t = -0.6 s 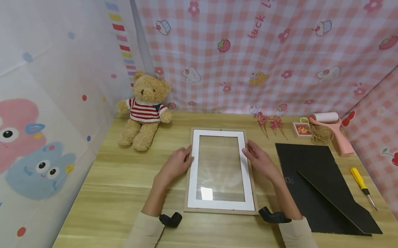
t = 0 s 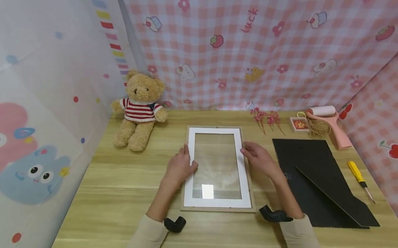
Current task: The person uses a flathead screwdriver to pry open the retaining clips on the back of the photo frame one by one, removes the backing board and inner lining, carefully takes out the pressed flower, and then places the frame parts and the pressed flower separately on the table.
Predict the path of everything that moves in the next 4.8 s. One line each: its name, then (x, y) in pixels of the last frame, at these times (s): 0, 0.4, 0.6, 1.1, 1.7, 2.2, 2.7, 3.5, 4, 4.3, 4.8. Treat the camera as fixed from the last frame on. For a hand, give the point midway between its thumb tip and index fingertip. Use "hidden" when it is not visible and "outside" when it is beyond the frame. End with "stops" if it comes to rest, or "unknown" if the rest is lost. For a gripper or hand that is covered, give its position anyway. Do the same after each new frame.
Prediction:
white rectangular mat board: (216, 165) (216, 164) (216, 163) (221, 161) (251, 175) (279, 177) (285, 176) stops
left hand: (189, 152) (189, 151) (189, 151) (189, 151) (213, 164) (238, 164) (245, 162) (244, 161) (196, 145) (184, 149) (187, 152)
right hand: (239, 145) (240, 148) (239, 149) (243, 146) (273, 159) (299, 164) (304, 163) (304, 164) (254, 158) (245, 160) (242, 161)

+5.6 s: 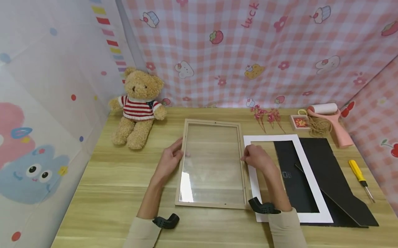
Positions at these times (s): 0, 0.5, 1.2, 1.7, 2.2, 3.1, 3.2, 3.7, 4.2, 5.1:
clear plastic sheet: (213, 162) (212, 162) (213, 163) (213, 162) (213, 161) (212, 156) (212, 154) (211, 149) (192, 157) (133, 190)
left hand: (185, 145) (181, 143) (185, 148) (186, 148) (185, 150) (184, 145) (184, 143) (182, 135) (161, 142) (111, 175)
right hand: (241, 158) (240, 158) (240, 158) (240, 157) (240, 157) (238, 153) (238, 152) (238, 136) (223, 144) (165, 175)

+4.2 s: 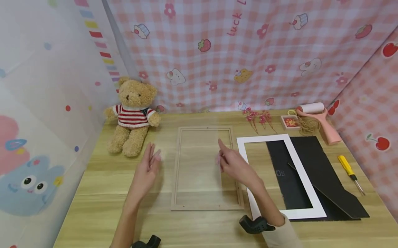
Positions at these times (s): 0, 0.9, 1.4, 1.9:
clear plastic sheet: (187, 161) (130, 198) (120, 203) (121, 202)
left hand: (156, 147) (107, 184) (100, 183) (99, 183)
right hand: (216, 146) (161, 180) (155, 180) (155, 177)

